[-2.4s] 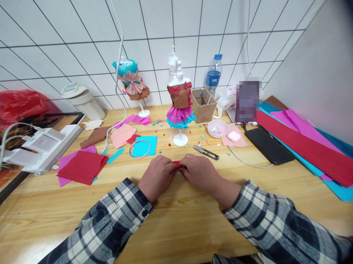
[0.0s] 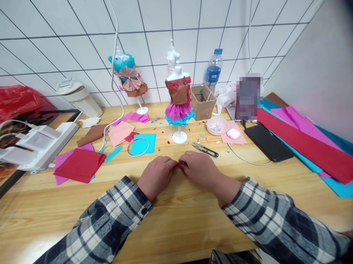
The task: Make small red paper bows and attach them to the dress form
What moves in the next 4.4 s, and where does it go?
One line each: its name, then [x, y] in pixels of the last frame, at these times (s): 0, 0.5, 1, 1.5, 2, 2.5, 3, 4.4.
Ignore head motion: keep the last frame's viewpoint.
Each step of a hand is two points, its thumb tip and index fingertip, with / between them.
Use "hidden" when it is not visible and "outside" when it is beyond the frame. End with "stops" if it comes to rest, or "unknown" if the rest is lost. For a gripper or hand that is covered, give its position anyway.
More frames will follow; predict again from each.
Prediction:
small red paper piece: [179, 164] [178, 164] [177, 165] [177, 165] [174, 165] [176, 167] [177, 167] [178, 157]
right hand: [181, 164]/[181, 166] [181, 164]/[181, 167] [181, 165]/[179, 167] [181, 164]/[180, 166] [180, 165]/[180, 166] [181, 166]/[181, 169] [189, 158]/[187, 153] [177, 160]/[178, 163]

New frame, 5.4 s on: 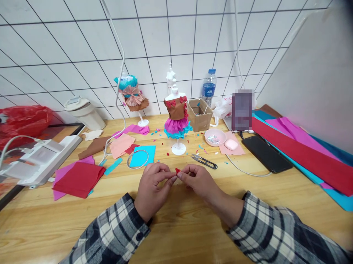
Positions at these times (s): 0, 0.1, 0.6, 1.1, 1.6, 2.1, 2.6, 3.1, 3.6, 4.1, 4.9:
small red paper piece: [178, 171] [178, 171] [178, 175] [180, 192] [181, 190] [184, 192] [184, 191] [180, 183] [176, 170] [178, 172] [183, 199]
left hand: [175, 176]/[177, 177] [175, 175]/[177, 177] [171, 175]/[176, 175] [172, 188]/[181, 191] [171, 188]/[182, 190] [171, 188]/[183, 191] [176, 191]/[182, 194] [176, 182]/[174, 188] [175, 174]/[175, 177] [175, 175]/[175, 177] [176, 197]/[182, 199]
right hand: [177, 173]/[181, 178] [177, 174]/[181, 178] [177, 179]/[177, 179] [183, 185]/[179, 188] [186, 177]/[182, 177] [184, 184]/[185, 185] [185, 186]/[183, 187] [181, 185]/[181, 184] [183, 176]/[179, 175] [179, 177]/[178, 177] [184, 194]/[183, 195]

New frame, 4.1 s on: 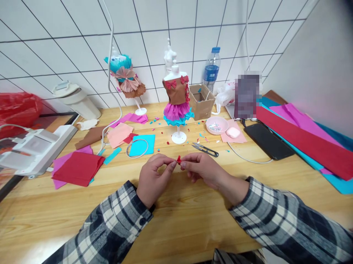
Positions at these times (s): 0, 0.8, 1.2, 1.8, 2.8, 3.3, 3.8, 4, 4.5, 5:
small red paper piece: [179, 160] [184, 186] [182, 181] [178, 175] [180, 167] [180, 168] [179, 168] [179, 167] [179, 168] [176, 168]
left hand: [175, 163]/[176, 165] [177, 184]/[183, 186] [177, 176]/[177, 181] [180, 174]/[180, 178] [177, 171]/[178, 172] [175, 172]/[177, 173] [174, 170]/[174, 170] [176, 171]/[175, 162] [173, 169]/[175, 171] [177, 176]/[179, 160]
right hand: [180, 165]/[179, 164] [185, 181]/[184, 182] [184, 181]/[186, 184] [183, 175]/[180, 174] [182, 170]/[179, 163] [181, 174]/[178, 165] [185, 166]/[182, 167] [185, 165]/[182, 166] [179, 171]/[177, 165] [183, 167]/[180, 168]

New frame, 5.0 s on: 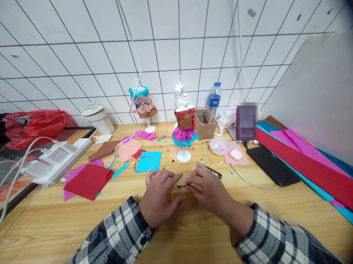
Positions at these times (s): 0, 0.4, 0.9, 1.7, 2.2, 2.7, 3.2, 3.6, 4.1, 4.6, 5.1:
small red paper piece: [181, 186] [183, 188] [176, 181] [175, 177] [179, 179] [180, 180] [181, 181] [181, 181] [180, 178] [184, 189] [181, 177]
black thread snips: [210, 170] [210, 170] [204, 170] [185, 174] [183, 178] [183, 180] [183, 182] [183, 182] [191, 176] [197, 180] [196, 176]
left hand: [182, 195]/[185, 179] [179, 188]/[182, 190] [175, 180]/[175, 184] [177, 178]/[176, 179] [180, 180]/[179, 180] [182, 182]/[181, 182] [182, 182]/[181, 184] [184, 182]/[182, 184] [181, 182]/[180, 176] [185, 190]/[184, 183] [184, 181]/[185, 181]
right hand: [189, 186]/[185, 187] [187, 188]/[185, 185] [204, 170]/[205, 170] [189, 176]/[184, 181] [185, 182]/[186, 186] [184, 183]/[186, 188] [184, 182]/[186, 188] [183, 182]/[186, 188] [188, 176]/[190, 182] [185, 188]/[188, 192] [185, 178]/[185, 183]

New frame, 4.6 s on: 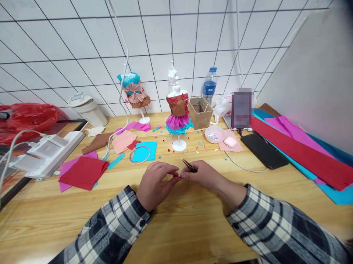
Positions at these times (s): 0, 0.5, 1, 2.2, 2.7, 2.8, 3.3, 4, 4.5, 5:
small red paper piece: [179, 176] [175, 165] [178, 171] [172, 168] [175, 170] [175, 170] [175, 171] [174, 161] [177, 169] [175, 172]
black thread snips: [190, 166] [189, 162] [190, 168] [177, 172] [179, 171] [179, 171] [178, 171] [195, 158] [204, 159] [204, 159]
left hand: [179, 177]/[178, 170] [178, 169]/[179, 169] [177, 174]/[178, 173] [174, 171]/[172, 171] [177, 174]/[175, 174] [178, 174]/[175, 174] [178, 173]/[175, 173] [175, 172]/[174, 162] [177, 172]/[177, 166] [179, 174]/[172, 158]
right hand: [179, 175]/[183, 179] [178, 166]/[179, 170] [176, 176]/[177, 171] [179, 171]/[183, 179] [179, 170]/[183, 180] [179, 171]/[182, 180] [178, 171]/[181, 180] [191, 160]/[188, 152] [180, 172]/[178, 169] [178, 175]/[176, 172]

